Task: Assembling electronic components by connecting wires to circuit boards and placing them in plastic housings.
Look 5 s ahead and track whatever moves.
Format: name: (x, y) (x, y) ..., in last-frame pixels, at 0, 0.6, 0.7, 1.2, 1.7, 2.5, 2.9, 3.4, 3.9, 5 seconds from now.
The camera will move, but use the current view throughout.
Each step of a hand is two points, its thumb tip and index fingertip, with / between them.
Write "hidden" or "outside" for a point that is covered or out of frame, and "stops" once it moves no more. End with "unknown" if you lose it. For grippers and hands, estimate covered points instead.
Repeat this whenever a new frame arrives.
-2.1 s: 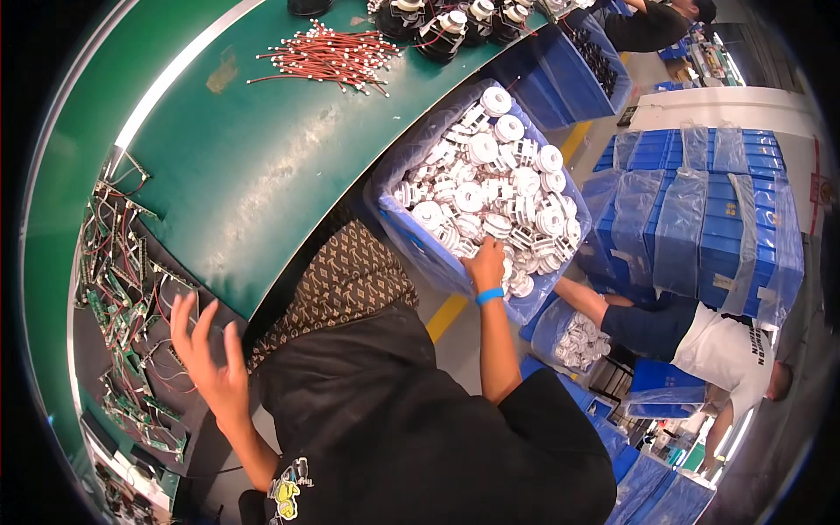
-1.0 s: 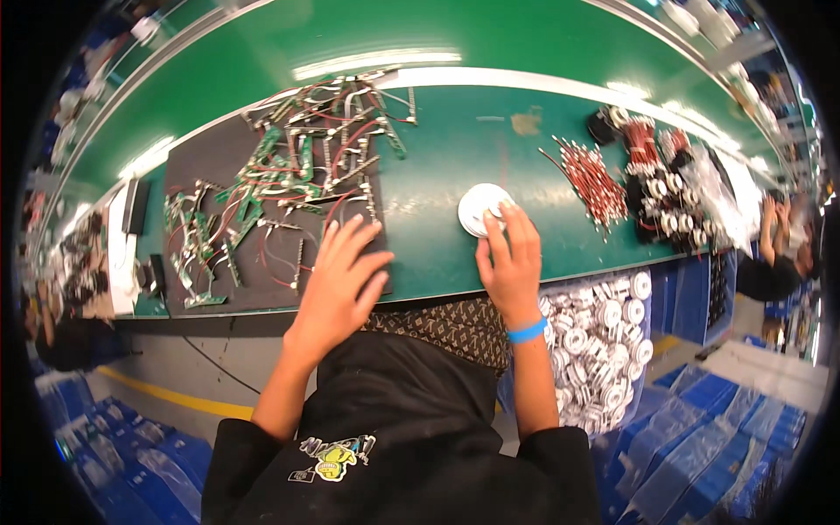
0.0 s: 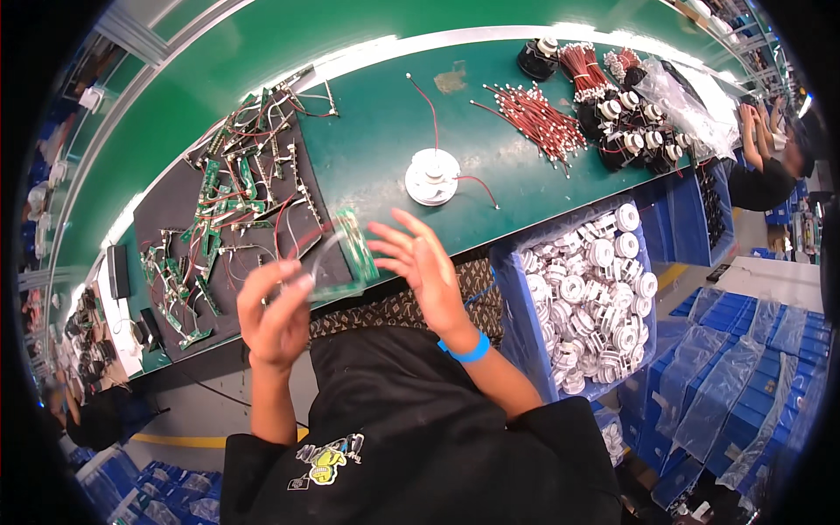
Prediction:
wired green circuit board strips: (349, 252) (378, 335) (375, 321) (390, 325) (379, 303) (403, 284) (414, 254) (410, 260) (404, 238) (382, 266)
left hand: (298, 286)/(303, 279) (344, 298)/(396, 265) (346, 293)/(386, 271) (367, 304)/(390, 289) (346, 279)/(369, 269) (375, 259)/(395, 240) (387, 225)/(403, 200) (396, 231)/(406, 202) (405, 239)/(409, 208) (363, 233)/(389, 212)
right hand: (428, 237)/(403, 213) (365, 317)/(338, 297) (373, 298)/(347, 283) (410, 81)/(417, 66) (462, 88)/(457, 89) (468, 149)/(466, 145) (409, 220)/(411, 214) (416, 222)/(415, 216) (410, 223)/(404, 202) (523, 176)/(513, 156)

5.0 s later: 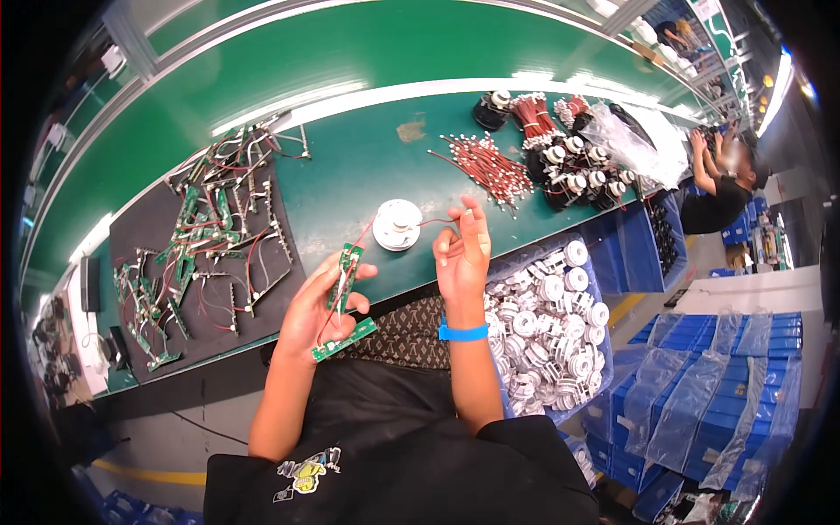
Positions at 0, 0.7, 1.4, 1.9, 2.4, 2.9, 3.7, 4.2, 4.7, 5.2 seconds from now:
white round plastic housing with wires: (398, 224) (342, 234) (345, 237) (341, 233) (328, 111) (322, 25) stops
wired green circuit board strips: (344, 299) (339, 312) (313, 328) (310, 317) (309, 58) (324, 57) stops
white round plastic housing with wires: hidden hidden hidden hidden hidden (579, 363) (521, 306) (379, 225) stops
wired green circuit board strips: hidden hidden hidden hidden hidden hidden hidden hidden (163, 200) (163, 267)
left hand: (329, 266)/(352, 249) (331, 287)/(335, 253) (321, 304)/(321, 272) (315, 285)/(318, 260) (318, 37)/(323, 32) (236, 112)/(243, 105) (223, 112)/(233, 105) (179, 170)/(176, 153) (155, 186)/(148, 173) (166, 257)/(154, 240)
right hand: (472, 217)/(464, 200) (357, 281)/(354, 265) (336, 293)/(336, 288) (337, 287)/(337, 278) (473, 339)/(466, 346) (556, 364)/(579, 365) (511, 324)/(532, 276) (373, 252)/(414, 195) (373, 257)/(410, 201) (336, 280)/(323, 258)

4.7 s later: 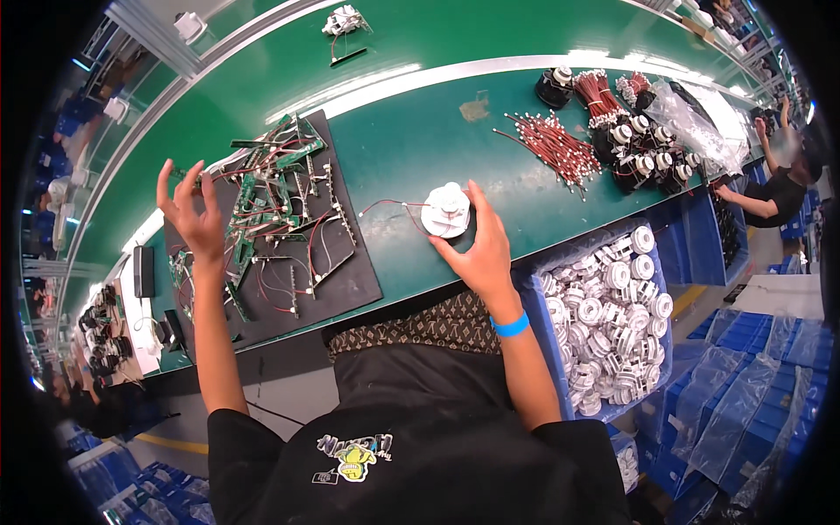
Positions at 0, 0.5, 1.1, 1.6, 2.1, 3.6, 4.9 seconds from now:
wired green circuit board strips: (217, 190) (219, 254) (234, 261) (239, 267) (224, 254) (361, 275) (376, 285)
left hand: (207, 177)/(199, 165) (222, 245)/(209, 229) (243, 278)/(217, 265) (228, 273)/(207, 258) (211, 261)/(205, 249) (354, 281)/(352, 258) (342, 269)/(364, 249)
right hand: (438, 241)/(476, 183) (400, 265)/(387, 243) (283, 244)/(271, 232) (272, 266)/(263, 261) (262, 245)/(248, 227) (604, 351)/(531, 369) (425, 218)/(417, 203)

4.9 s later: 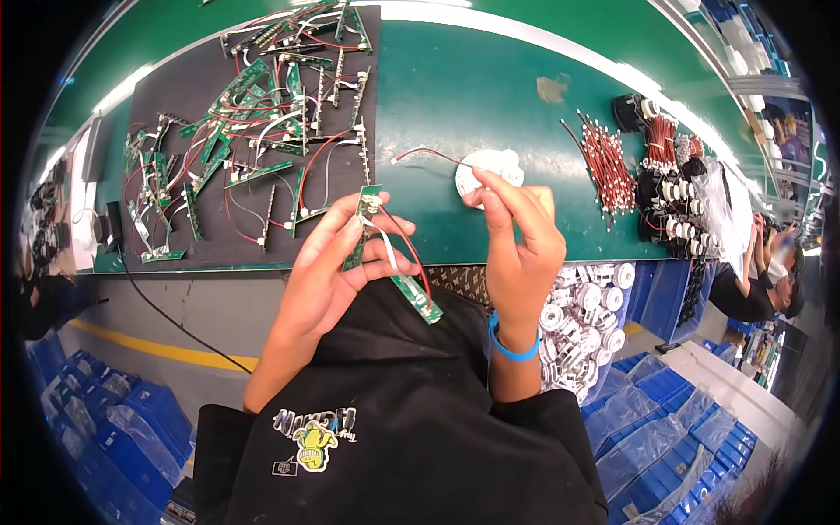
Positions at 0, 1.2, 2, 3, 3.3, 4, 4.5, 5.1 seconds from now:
wired green circuit board strips: (387, 249) (425, 269) (405, 284) (422, 276) (420, 278) (410, 273) stops
left hand: (353, 218)/(382, 196) (412, 228)/(436, 203) (402, 247)/(424, 228) (405, 237)/(428, 209) (407, 240)/(428, 211) (404, 242)/(424, 217) (404, 239)/(420, 212) (400, 231)/(418, 206)
right hand: (481, 195)/(479, 173) (440, 242)/(455, 235) (430, 252)/(453, 232) (443, 258)/(443, 246) (442, 260)/(447, 252) (443, 252)/(453, 244) (441, 254)/(448, 246) (437, 241)/(444, 239)

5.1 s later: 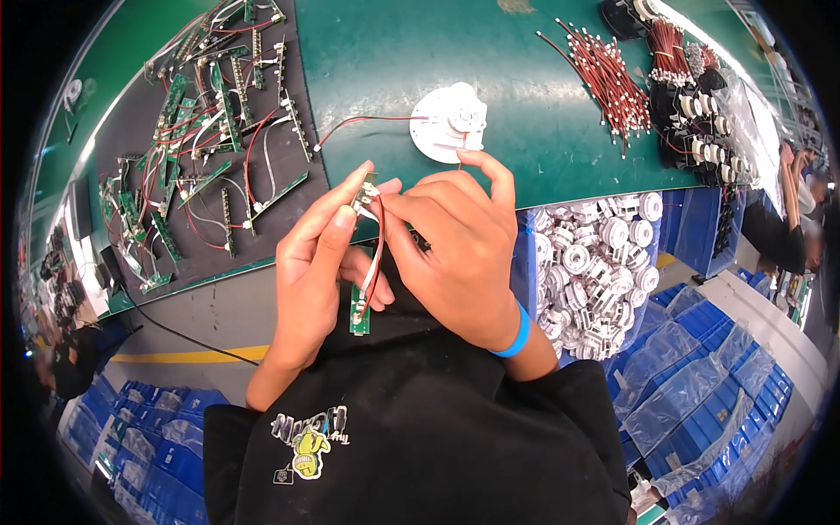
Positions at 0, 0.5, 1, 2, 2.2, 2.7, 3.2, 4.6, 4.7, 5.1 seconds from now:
white round plastic housing with wires: (449, 122) (449, 139) (449, 154) (414, 179) (422, 156) (398, 177) (397, 188) outside outside outside
wired green circuit board strips: (367, 249) (374, 243) (348, 221) (392, 215) (385, 220) (340, 221) (343, 206) outside outside outside
left hand: (343, 209)/(368, 172) (327, 219)/(345, 184) (269, 206)/(286, 164) (364, 183)/(386, 148) (364, 186)/(386, 152) (340, 185)/(360, 161) (347, 171)/(369, 152) outside outside (232, 134)/(233, 110)
right hand: (394, 209)/(397, 207) (360, 174)/(338, 149) (394, 108)/(387, 93) (410, 172)/(416, 164) (401, 176)/(410, 171) (384, 176)/(396, 137) (381, 178)/(381, 143) (588, 230)/(618, 228) (591, 227)/(621, 224) (602, 249)/(635, 252)

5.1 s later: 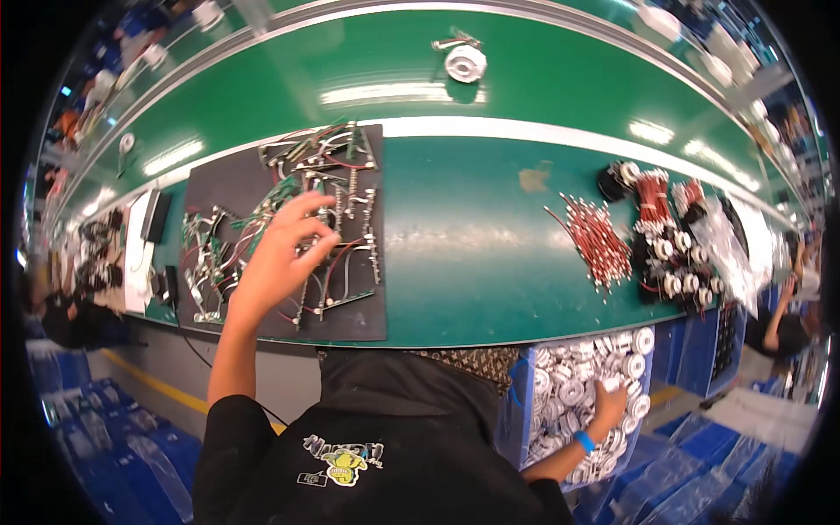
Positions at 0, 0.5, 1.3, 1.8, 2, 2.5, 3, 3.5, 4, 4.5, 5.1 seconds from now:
white round plastic housing with wires: (610, 383) (588, 327) (451, 295) (451, 295) (451, 295) (458, 280) stops
wired green circuit board strips: hidden hidden (275, 142) (214, 161) (283, 268) (403, 337) (425, 343) (417, 346) (406, 355) (418, 346) (411, 346)
left hand: (330, 245)/(333, 228) (259, 194)/(248, 167) (264, 127)/(266, 134) (195, 158)/(201, 137) (234, 244)/(261, 217) (384, 313)/(415, 300) (410, 319)/(435, 300) (409, 325)/(430, 307) (407, 337)/(428, 318) (411, 333)/(428, 307) (408, 332)/(423, 307)
right hand: (599, 382)/(630, 384) (572, 347)/(616, 300) (507, 307)/(505, 303) (430, 284)/(431, 276) (493, 238)/(496, 228) (438, 303)/(429, 289) (435, 317)/(435, 313) (433, 320)/(434, 314) (426, 334)/(421, 318) (436, 330)/(440, 321) (434, 328)/(430, 316)

